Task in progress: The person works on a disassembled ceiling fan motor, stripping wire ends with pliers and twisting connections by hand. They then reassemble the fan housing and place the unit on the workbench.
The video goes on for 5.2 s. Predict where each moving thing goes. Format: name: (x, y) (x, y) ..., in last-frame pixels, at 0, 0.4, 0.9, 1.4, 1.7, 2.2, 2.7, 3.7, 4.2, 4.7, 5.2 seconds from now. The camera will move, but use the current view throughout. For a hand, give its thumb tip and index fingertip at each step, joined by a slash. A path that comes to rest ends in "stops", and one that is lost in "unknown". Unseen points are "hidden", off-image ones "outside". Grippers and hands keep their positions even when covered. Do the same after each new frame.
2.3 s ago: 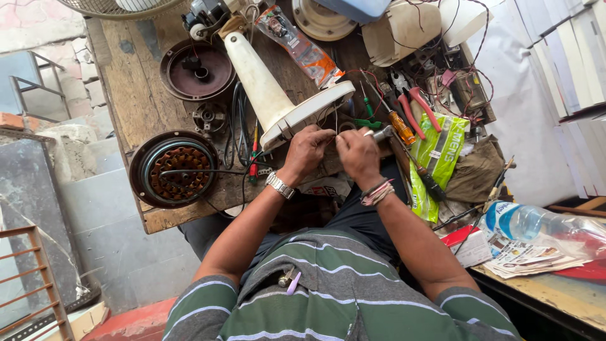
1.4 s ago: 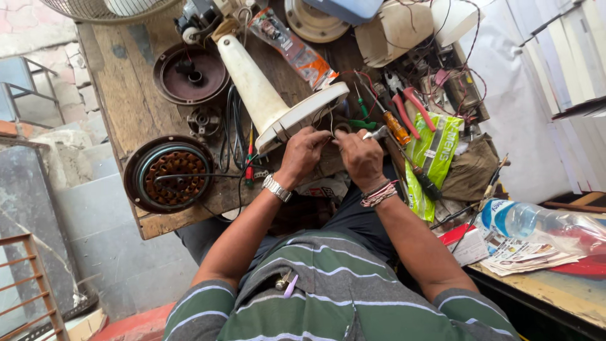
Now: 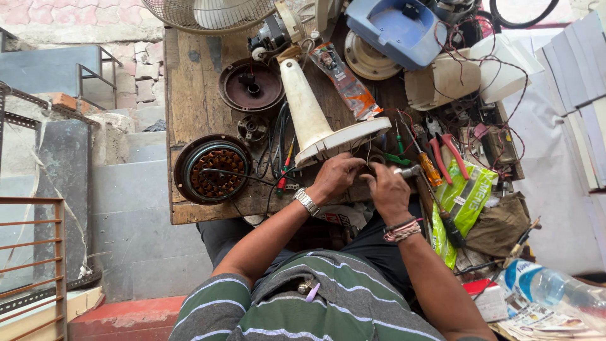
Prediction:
thin fan lead wires: (366, 159) (368, 161) (366, 163) (362, 164) (358, 163) (362, 160) (366, 162) (363, 166) (349, 168) stops
left hand: (358, 169)/(364, 162) (358, 171)/(364, 166) (359, 172)/(361, 166) (353, 181)/(359, 173) (350, 182)/(358, 171) (353, 176)/(361, 168) (354, 171)/(358, 165) (341, 186)/(345, 167) (289, 199)/(287, 183) (304, 219)/(301, 219) (283, 201)/(280, 198)
right hand: (367, 172)/(373, 170) (369, 171)/(373, 169) (369, 168)/(366, 174) (366, 141)/(375, 143) (370, 139)/(376, 143) (376, 134)/(368, 137) (366, 170)/(367, 163) (373, 167)/(369, 176) (371, 189)/(362, 201) (340, 194)/(355, 174) (329, 201)/(330, 191)

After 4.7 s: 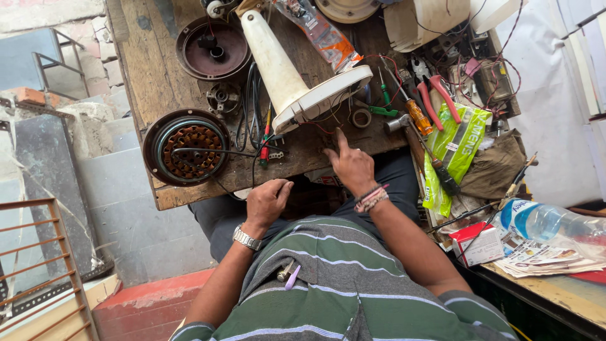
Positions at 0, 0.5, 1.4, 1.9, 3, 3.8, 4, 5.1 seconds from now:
cream table fan body with exposed motor: (276, 63) (276, 63) (276, 58) (279, 56) (289, 43) (292, 42) (297, 47) (315, 39)
left hand: (292, 184)/(288, 184) (265, 168)/(263, 166) (277, 20)/(246, 13) (276, 9)/(236, 11) (305, 42)/(277, 28) (307, 55)/(274, 17) (314, 73)/(276, 24) (341, 39)/(314, 22)
right hand: (327, 153)/(341, 130) (315, 161)/(315, 151) (319, 89)/(302, 76) (318, 90)/(308, 84) (321, 135)/(318, 106) (342, 156)/(343, 142) (343, 157)/(343, 145) (343, 151)/(349, 135)

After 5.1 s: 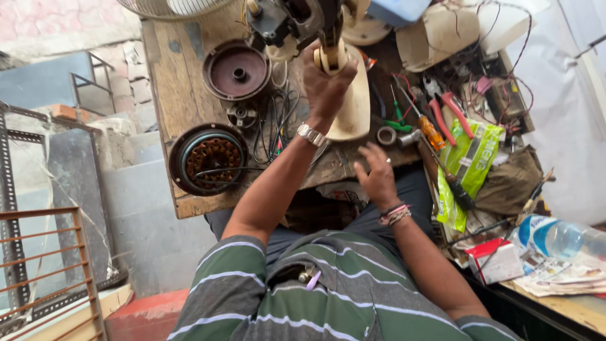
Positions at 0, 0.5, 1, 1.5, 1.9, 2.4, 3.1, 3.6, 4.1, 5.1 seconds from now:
cream table fan body with exposed motor: (331, 62) (316, 83) (357, 51) (373, 49) (363, 67) (359, 61) (367, 51) (370, 53) (370, 55) (369, 60)
black power cord: (275, 125) (275, 125) (275, 125) (275, 125) (275, 125) (275, 125) (275, 125) (275, 125) (275, 125) (283, 114)
left hand: (355, 61)/(330, 46) (344, 84)/(330, 81) (373, 57)/(357, 43) (386, 64)/(396, 38) (379, 82)/(351, 46) outside outside outside outside (287, 126)/(277, 126)
right hand: (356, 165)/(362, 150) (370, 147)/(371, 133) (388, 109)/(377, 103) (363, 105)/(377, 71) (361, 85)/(365, 62) (353, 97)/(371, 68) (379, 89)/(408, 54) (438, 140)/(449, 117) outside (352, 213)/(343, 210)

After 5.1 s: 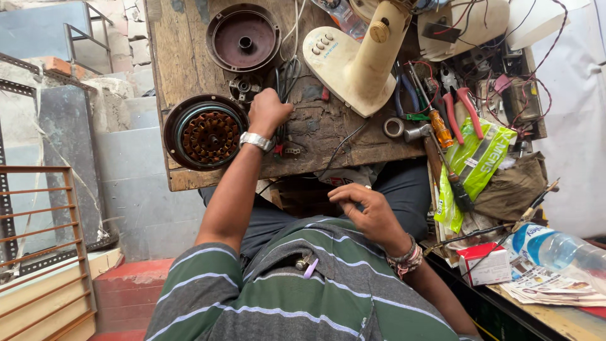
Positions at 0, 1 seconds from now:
black power cord: (283, 95) (371, 205)
left hand: (286, 107)/(275, 106) (365, 227)/(364, 218)
right hand: (342, 203)/(334, 200) (490, 245)/(497, 235)

